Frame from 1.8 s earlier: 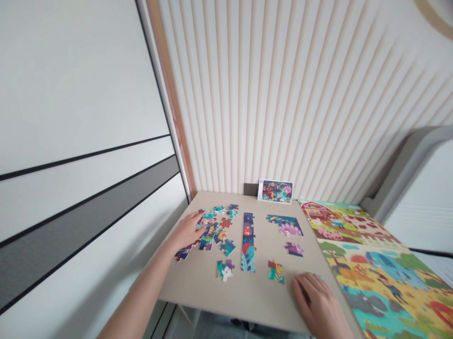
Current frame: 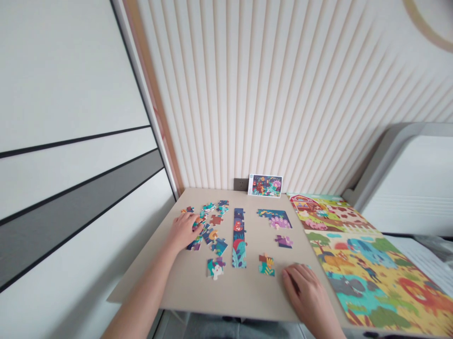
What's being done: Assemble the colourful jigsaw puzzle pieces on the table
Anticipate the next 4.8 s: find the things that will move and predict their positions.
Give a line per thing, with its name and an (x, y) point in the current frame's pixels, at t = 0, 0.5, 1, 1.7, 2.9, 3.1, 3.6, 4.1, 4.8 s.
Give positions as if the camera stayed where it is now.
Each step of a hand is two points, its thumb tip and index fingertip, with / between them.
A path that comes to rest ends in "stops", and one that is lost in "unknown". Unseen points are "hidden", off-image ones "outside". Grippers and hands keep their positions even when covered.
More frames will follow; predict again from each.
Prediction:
blue puzzle piece with yellow seahorse: (212, 235) (212, 235) (212, 235) (212, 235) (212, 235) (211, 231) (209, 226) (214, 217) (216, 220)
orange and teal puzzle piece: (197, 222) (198, 220) (198, 215) (185, 213) (191, 215) stops
left hand: (202, 225)/(201, 219) (202, 224)/(202, 215) (201, 221)/(202, 210) (188, 213)/(188, 207) (214, 237)/(212, 230) (214, 236)/(214, 224) (211, 229)/(211, 222) (211, 222)/(211, 214) (215, 229)/(216, 213)

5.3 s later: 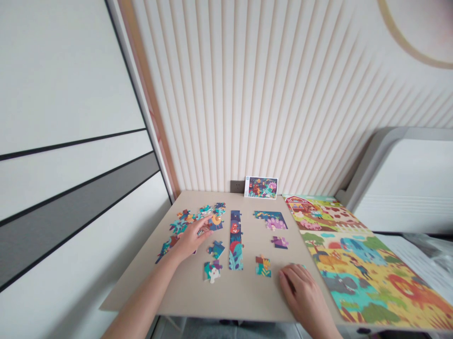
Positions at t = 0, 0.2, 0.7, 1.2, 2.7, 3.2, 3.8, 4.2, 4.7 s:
blue puzzle piece with yellow seahorse: (215, 222) (218, 225) (233, 232) (241, 237) (253, 218) (252, 218) (251, 216) (251, 219) (251, 220)
left hand: (211, 231)/(212, 216) (213, 233)/(215, 218) (225, 246)/(230, 228) (228, 249)/(234, 232) (246, 225)/(252, 223) (246, 225)/(252, 224) (245, 224)/(251, 221) (245, 225)/(251, 225) (232, 221)/(232, 222)
right hand: (283, 275)/(281, 281) (283, 268)/(279, 270) (240, 251)/(237, 227) (245, 249)/(243, 235) (261, 225)/(255, 224) (262, 226)/(254, 222) (263, 226)/(257, 222) (264, 227)/(257, 222) (266, 225)/(261, 222)

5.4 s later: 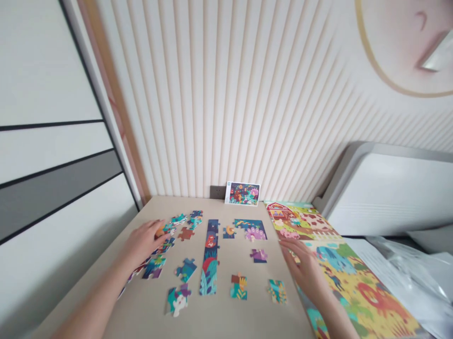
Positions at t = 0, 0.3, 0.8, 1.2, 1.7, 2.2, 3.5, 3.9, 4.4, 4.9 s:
orange and teal puzzle piece: (162, 229) (205, 237) (217, 258) (221, 255) (235, 240) (234, 243) (187, 250) (174, 255) stops
reddish-brown puzzle piece: (186, 234) (186, 234) (186, 234) (186, 234) (186, 234) (186, 234) (186, 234) (183, 234) (185, 237) (186, 245)
left hand: (168, 232)/(166, 222) (208, 248)/(208, 223) (217, 275)/(221, 246) (213, 269)/(219, 248) (201, 251)/(207, 241) (185, 238)/(194, 235) (156, 239)/(163, 233) (156, 244)/(163, 240) (157, 245)/(164, 242) (160, 246)/(166, 244)
right hand: (284, 246)/(278, 241) (248, 248)/(242, 241) (225, 258)/(224, 268) (229, 255)/(224, 261) (242, 241)/(241, 239) (242, 243)/(240, 241) (198, 246)/(194, 244) (189, 240)/(190, 237) (191, 239)/(190, 232) (233, 234)/(229, 229)

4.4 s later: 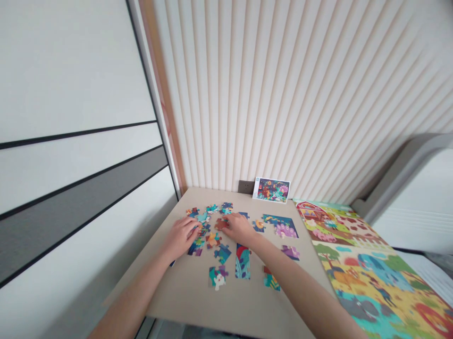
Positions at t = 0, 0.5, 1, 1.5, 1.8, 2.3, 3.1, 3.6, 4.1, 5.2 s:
blue puzzle piece with yellow seahorse: (259, 225) (259, 225) (259, 224) (259, 206) stops
dark blue and orange puzzle piece: (192, 212) (192, 212) (192, 212) (192, 212) (192, 212) (194, 210) (239, 225) (251, 236) (252, 242) (265, 234)
left hand: (198, 229)/(202, 227) (200, 230)/(204, 229) (200, 230)/(204, 229) (174, 221)/(175, 219) (183, 217)/(183, 212) (197, 216)/(195, 212) (246, 225)/(246, 217) (253, 247)/(254, 222) (251, 254)/(250, 236) (225, 225)/(229, 223)
right hand: (224, 228)/(223, 221) (263, 228)/(259, 223) (260, 232)/(255, 222) (259, 209)/(256, 202) (243, 223)/(240, 218) (232, 236)/(229, 231) (258, 245)/(257, 223) (261, 241)/(257, 229) (263, 256)/(257, 234) (271, 242)/(268, 227)

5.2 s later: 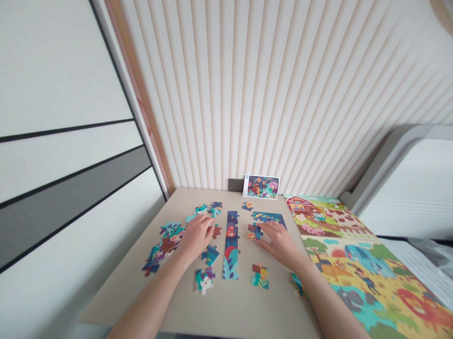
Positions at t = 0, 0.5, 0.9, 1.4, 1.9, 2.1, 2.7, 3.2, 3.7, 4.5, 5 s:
orange and teal puzzle piece: (199, 241) (199, 241) (199, 241) (199, 241) (199, 241) (199, 241) (199, 241) (199, 241) (201, 238) (254, 231) (248, 234)
left hand: (212, 226)/(217, 224) (229, 247)/(232, 228) (230, 251)/(233, 230) (229, 249)/(232, 230) (196, 234)/(198, 225) (183, 254)/(186, 240) (173, 262)/(178, 250) (199, 250)/(202, 235) (197, 244)/(202, 242) (247, 240)/(253, 234) (237, 242)/(242, 237)
right hand: (260, 240)/(256, 225) (257, 235)/(255, 221) (255, 235)/(250, 230) (265, 225)/(260, 220) (268, 231)/(266, 221) (271, 230)/(267, 221) (271, 230)/(268, 220) (271, 226)/(265, 223) (259, 239)/(252, 234) (255, 231)/(249, 223) (249, 239)/(248, 231)

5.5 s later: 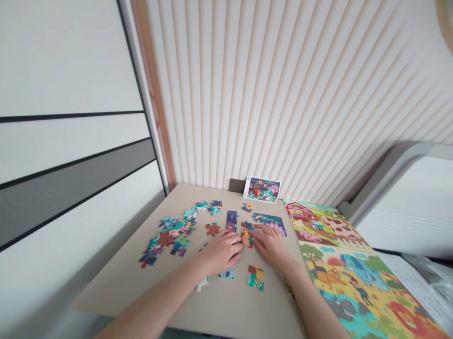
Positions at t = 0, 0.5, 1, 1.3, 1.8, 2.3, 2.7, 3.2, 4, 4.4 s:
left hand: (242, 256)/(247, 250) (242, 256)/(247, 250) (244, 255)/(250, 246) (244, 256)/(249, 247) (244, 256)/(248, 248) (243, 253)/(248, 245) (230, 246)/(233, 228) (228, 246)/(233, 229) (227, 246)/(231, 229) (194, 219)/(195, 220)

